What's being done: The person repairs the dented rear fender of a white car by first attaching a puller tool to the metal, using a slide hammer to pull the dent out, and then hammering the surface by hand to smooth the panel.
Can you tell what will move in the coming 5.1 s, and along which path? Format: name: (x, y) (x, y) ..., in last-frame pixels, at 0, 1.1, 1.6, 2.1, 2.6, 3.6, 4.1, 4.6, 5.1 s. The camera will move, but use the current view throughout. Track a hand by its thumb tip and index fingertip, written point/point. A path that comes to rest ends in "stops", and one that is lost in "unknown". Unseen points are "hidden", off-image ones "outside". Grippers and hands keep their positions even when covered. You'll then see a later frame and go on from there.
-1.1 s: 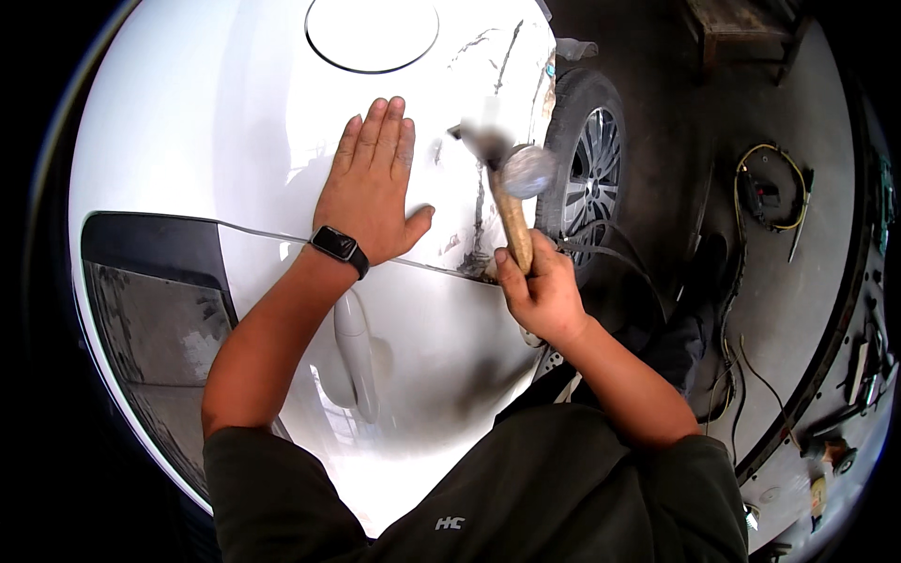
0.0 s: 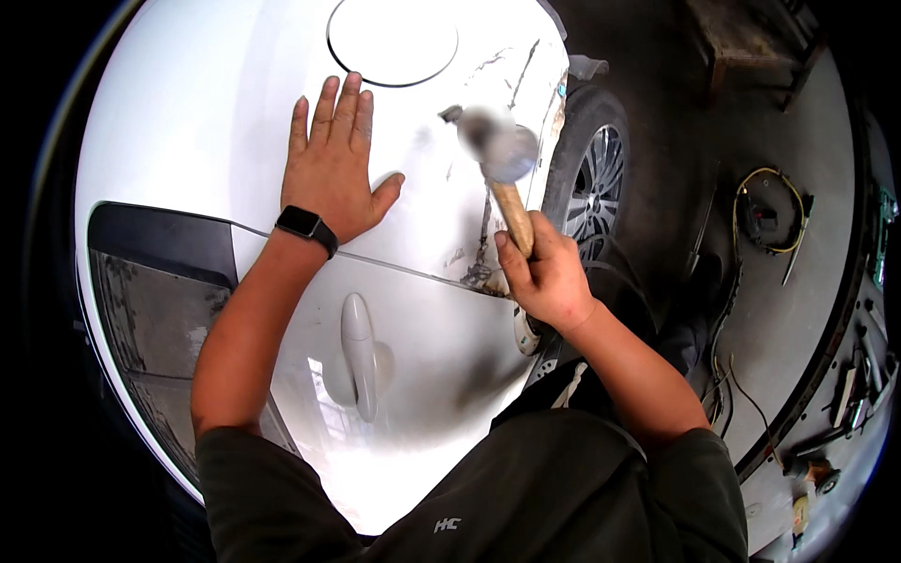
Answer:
wooden-handled body hammer: (511, 208) (554, 213) (503, 194) (521, 198) (534, 195) (745, 234) (740, 234) (769, 261) (753, 282)
right hand: (500, 242)/(516, 238) (505, 234)/(519, 238) (490, 239)/(507, 245) (483, 244)/(500, 248) (492, 234)/(508, 239) (725, 244)/(726, 262) (732, 253)/(733, 269) (758, 276)/(759, 292) (744, 296)/(747, 310)

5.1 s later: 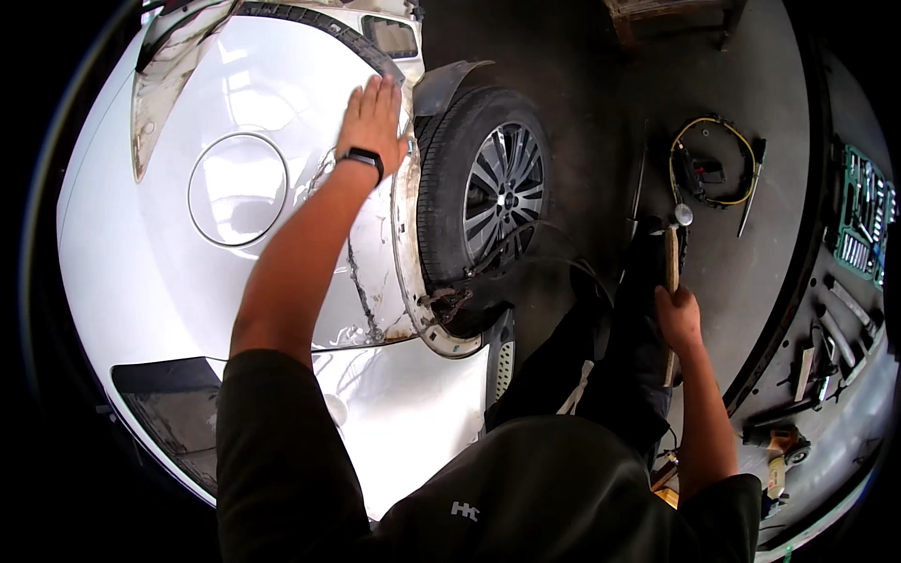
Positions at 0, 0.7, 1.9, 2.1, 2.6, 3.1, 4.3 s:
wooden-handled body hammer: (673, 270) (697, 303) (672, 361) (683, 371) (712, 371) (760, 302) (764, 249)
left hand: (403, 136)/(393, 88) (405, 244)/(386, 192) (403, 373)/(393, 351) (429, 377)/(423, 356) (416, 319)/(432, 317) (398, 316)/(415, 305) (396, 309)/(416, 298)
right hand: (661, 288)/(669, 299) (689, 325)/(693, 327) (664, 376)/(666, 378) (670, 393)/(676, 393) (701, 393)/(703, 398) (757, 321)/(762, 324) (772, 279)/(781, 279)

